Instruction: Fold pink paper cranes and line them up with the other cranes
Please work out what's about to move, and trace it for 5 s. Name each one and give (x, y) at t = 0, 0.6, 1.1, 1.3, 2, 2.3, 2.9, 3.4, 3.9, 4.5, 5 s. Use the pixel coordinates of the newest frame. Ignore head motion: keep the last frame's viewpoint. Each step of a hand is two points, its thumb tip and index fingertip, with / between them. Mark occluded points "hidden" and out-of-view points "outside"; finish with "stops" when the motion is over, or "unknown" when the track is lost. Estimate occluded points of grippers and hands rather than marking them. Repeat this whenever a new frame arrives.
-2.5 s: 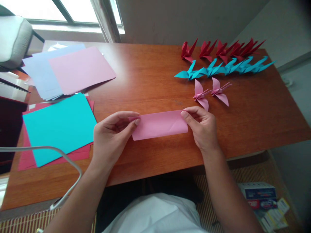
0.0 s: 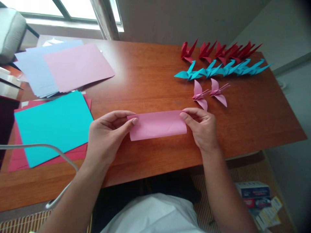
left hand: (138, 120)/(133, 116) (139, 120)/(134, 116) (139, 121)/(133, 116) (138, 120)/(134, 117) (139, 120)/(135, 114) (138, 120)/(134, 114) (139, 120)/(135, 115) (139, 120)/(136, 115) (140, 120)/(136, 119) (137, 120)/(137, 121) (142, 121)/(149, 122)
right hand: (179, 115)/(181, 113) (179, 115)/(181, 113) (179, 115)/(181, 113) (179, 115)/(181, 113) (179, 115)/(181, 113) (179, 115)/(181, 114) (179, 114)/(180, 114) (179, 114)/(180, 114) (177, 118)/(178, 116) (173, 115)/(173, 118) (171, 115)/(167, 118)

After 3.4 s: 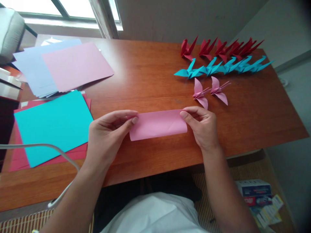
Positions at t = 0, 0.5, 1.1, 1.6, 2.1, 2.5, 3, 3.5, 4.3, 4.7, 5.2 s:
left hand: (138, 119)/(135, 114) (139, 120)/(136, 118) (136, 119)/(136, 121) (141, 121)/(149, 121) (151, 121)/(150, 123) (155, 130)/(152, 126) (155, 134)/(154, 125) (156, 134)/(155, 125) (136, 144)/(153, 129) (168, 165)/(161, 138) (165, 165)/(158, 138)
right hand: (179, 113)/(180, 113) (177, 116)/(178, 115) (173, 114)/(173, 117) (171, 113)/(166, 117) (160, 118)/(165, 113) (162, 128)/(164, 118) (171, 130)/(170, 117) (178, 131)/(169, 125) (165, 126)/(160, 120) (167, 148)/(160, 134) (176, 148)/(170, 135)

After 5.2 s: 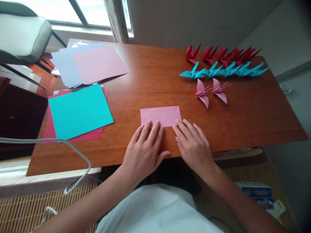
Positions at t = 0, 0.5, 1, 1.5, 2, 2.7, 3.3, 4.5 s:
creased pink origami paper: (161, 116) (161, 117) (161, 118) (162, 118) (171, 118) (158, 122) (160, 133) (161, 115)
left hand: (168, 151)/(162, 128) (152, 152)/(146, 125) (152, 154)/(145, 126) (152, 154)/(145, 126) (150, 151)/(144, 125) (146, 147)/(157, 129) (146, 158)/(158, 137) (148, 123)/(152, 122)
right hand: (178, 138)/(173, 126) (166, 139)/(166, 124) (171, 148)/(177, 127) (178, 130)/(180, 117) (187, 122)/(186, 126) (154, 153)/(157, 133) (170, 164)/(165, 139) (182, 124)/(178, 124)

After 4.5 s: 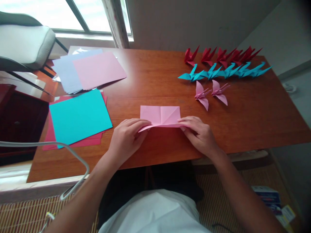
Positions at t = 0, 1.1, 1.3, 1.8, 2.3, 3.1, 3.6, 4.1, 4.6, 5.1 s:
creased pink origami paper: (160, 119) (160, 117) (160, 119) (162, 119) (163, 114) stops
left hand: (147, 127)/(151, 126) (175, 146)/(170, 122) (174, 146)/(170, 123) (155, 114)/(147, 92) (151, 111)/(147, 111) (150, 110)/(145, 110) (147, 107)/(144, 108) stops
right hand: (182, 127)/(177, 127) (174, 116)/(172, 105) (174, 117)/(174, 113) (174, 114)/(176, 114) (181, 104)/(183, 107) stops

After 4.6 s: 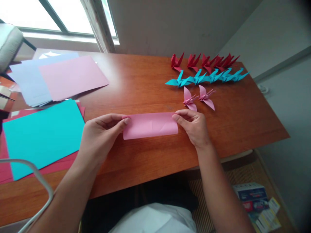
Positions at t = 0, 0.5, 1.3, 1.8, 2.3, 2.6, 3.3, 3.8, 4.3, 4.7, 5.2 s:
left hand: (131, 120)/(129, 119) (132, 120)/(129, 119) (132, 120)/(129, 120) (132, 121)/(129, 121) (132, 122)/(130, 121) (133, 121)/(130, 121) (132, 122)/(127, 124) (130, 122)/(127, 121) (128, 123)/(126, 125) stops
right hand: (171, 117)/(173, 115) (171, 116)/(173, 116) (171, 116)/(173, 115) (172, 117)/(174, 116) (171, 118)/(174, 115) (172, 118)/(174, 116) (172, 119)/(174, 117) (168, 118)/(170, 116) (166, 118)/(168, 117) (165, 119)/(166, 120) (164, 119)/(164, 121)

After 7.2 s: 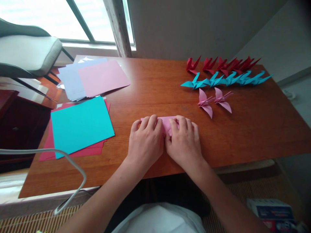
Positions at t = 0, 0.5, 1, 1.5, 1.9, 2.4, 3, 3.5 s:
left hand: (160, 132)/(161, 124) (159, 131)/(161, 123) (156, 133)/(161, 123) (150, 141)/(158, 128) (173, 162)/(169, 137) (165, 167)/(156, 138) (152, 164)/(145, 139) (150, 163)/(150, 142)
right hand: (170, 132)/(170, 121) (193, 131)/(188, 122) (174, 139)/(166, 128) (174, 141)/(166, 130) (173, 147)/(166, 133) (171, 152)/(169, 135) (172, 153)/(167, 138) (171, 153)/(164, 139)

